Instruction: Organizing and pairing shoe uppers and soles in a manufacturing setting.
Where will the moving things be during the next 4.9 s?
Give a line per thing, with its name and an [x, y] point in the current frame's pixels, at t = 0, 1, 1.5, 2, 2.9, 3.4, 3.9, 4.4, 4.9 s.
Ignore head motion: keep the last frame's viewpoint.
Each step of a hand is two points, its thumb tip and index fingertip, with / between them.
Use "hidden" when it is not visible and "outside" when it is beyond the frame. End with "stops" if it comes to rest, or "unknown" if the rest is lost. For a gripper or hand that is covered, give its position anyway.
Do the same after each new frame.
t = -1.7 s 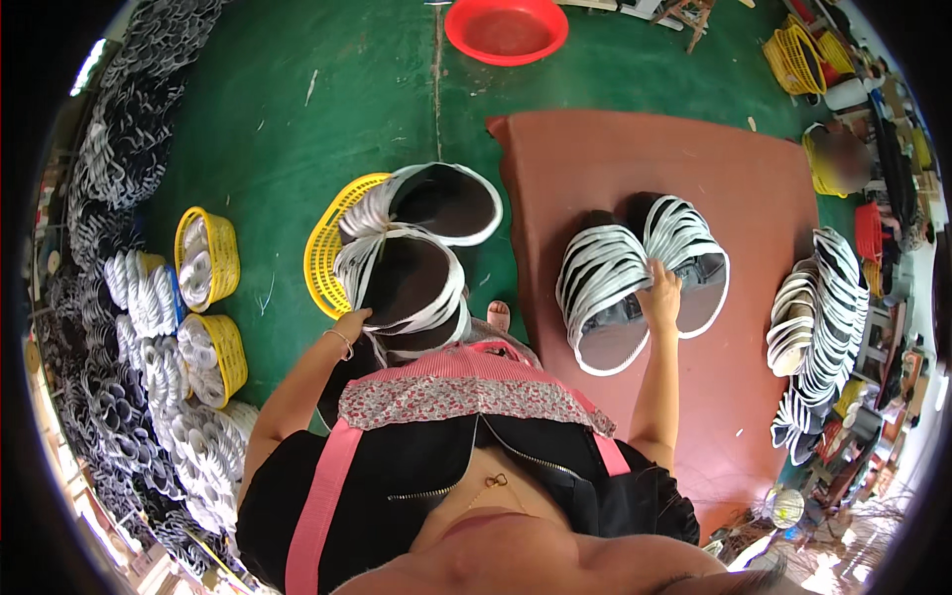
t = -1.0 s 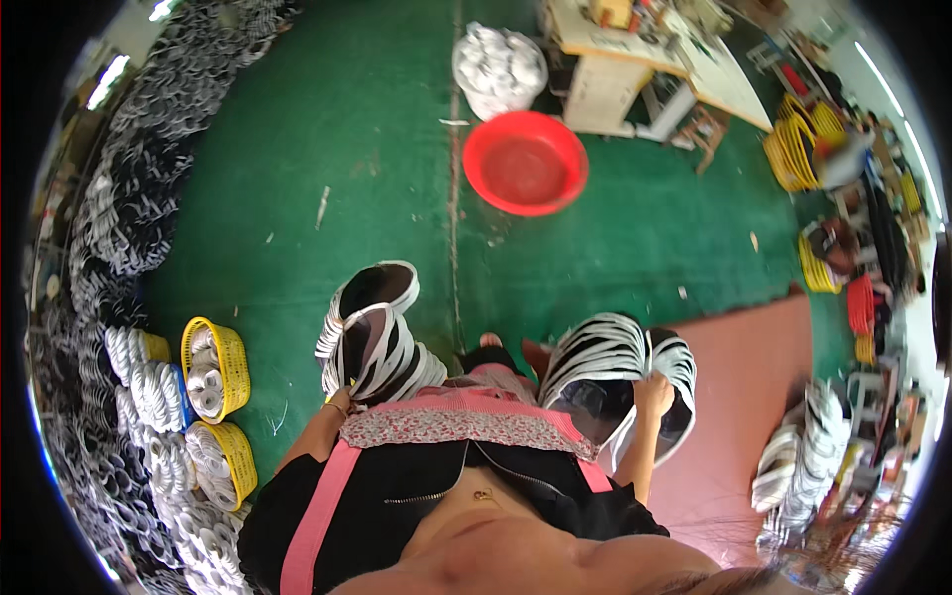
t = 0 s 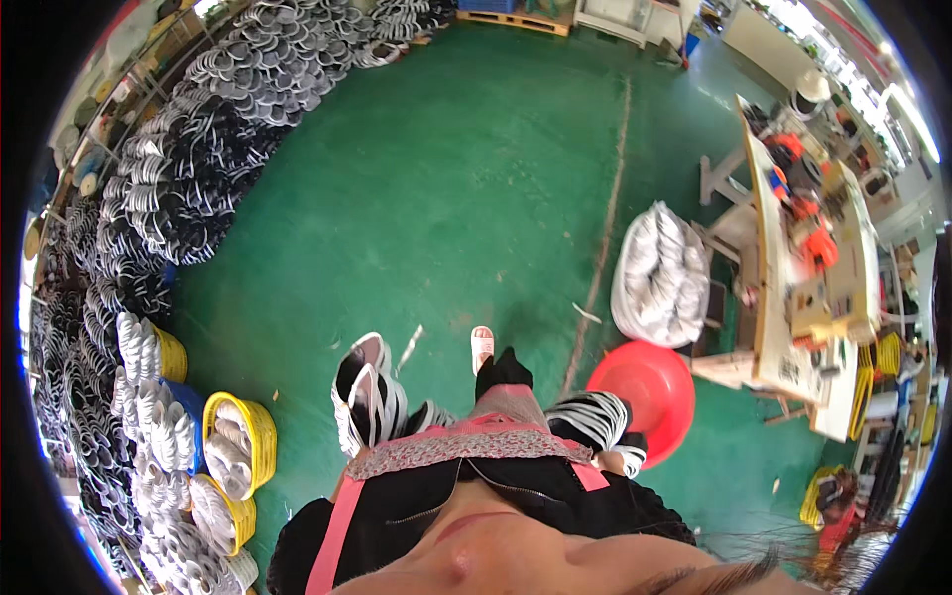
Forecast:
bundle of dark white-edged shoe uppers: [367, 387] [329, 189] [330, 125] [346, 95] [354, 78] stops
bundle of dark white-edged shoe uppers: [424, 419] [367, 173] [343, 124] [341, 101] [327, 85] [318, 72] [334, 63] [367, 63] [387, 81]
bundle of black white-edged shoe uppers with grey lining: [598, 427] [505, 185] [472, 124] [441, 69] [437, 57] [435, 74] [416, 75] [376, 82] [376, 98]
left hand: [392, 417]/[388, 413] [329, 197]/[327, 202] [318, 133]/[319, 140] [331, 97]/[328, 104] [319, 98]/[311, 107] [305, 84]/[298, 92] [323, 71]/[316, 78] [360, 69]/[359, 71] [359, 92]/[361, 94]
right hand: [592, 461]/[598, 462] [508, 204]/[514, 207] [475, 138]/[480, 143] [449, 69]/[453, 72] [435, 63]/[442, 66] [430, 80]/[439, 87] [408, 82]/[412, 88] [366, 86]/[368, 89] [362, 100]/[362, 102]

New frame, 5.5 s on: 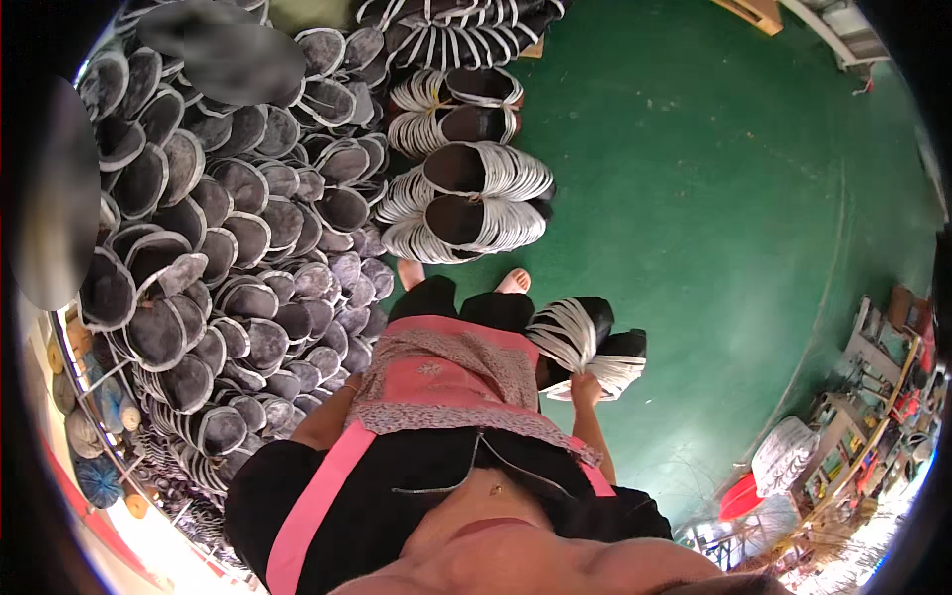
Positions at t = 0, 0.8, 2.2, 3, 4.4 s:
bundle of black white-edged shoe uppers with grey lining: [586, 347] [578, 340] [392, 328] [392, 328] hidden
left hand: [372, 371]/[374, 370] [370, 338]/[373, 335] [354, 398]/[355, 392] [471, 332]/[475, 318] [682, 526]/[684, 521]
right hand: [573, 372]/[580, 378] [572, 357]/[576, 355] [463, 408]/[469, 405] [537, 489]/[536, 484] [611, 535]/[608, 532]

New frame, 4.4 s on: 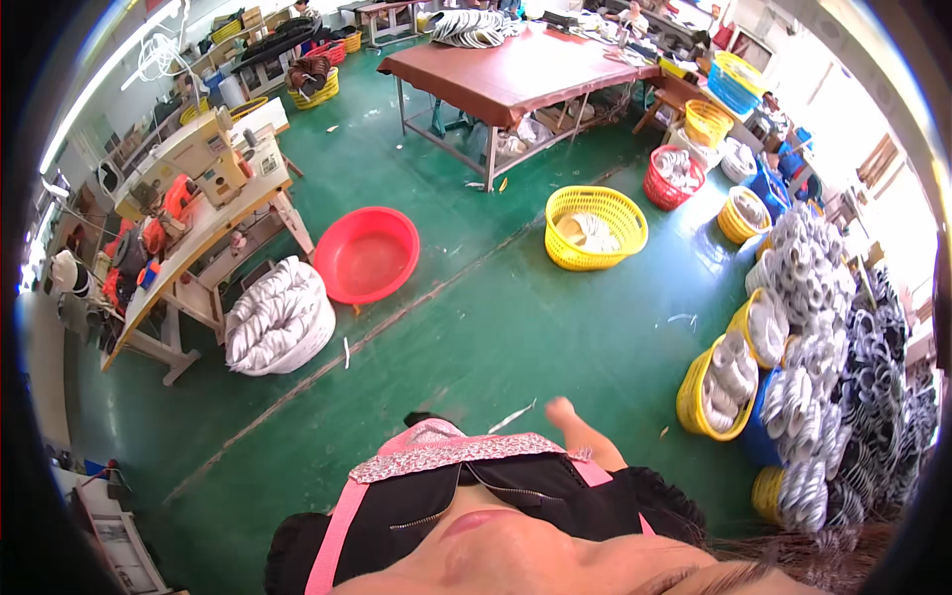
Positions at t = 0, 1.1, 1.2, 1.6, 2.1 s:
left hand: [405, 443]/[402, 437] [419, 239]/[419, 247] [405, 206]/[406, 211] [373, 177]/[375, 179] [343, 174]/[340, 180]
right hand: [545, 415]/[547, 416] [547, 232]/[549, 236] [507, 143]/[507, 146] [439, 117]/[439, 120] [428, 77]/[430, 80]

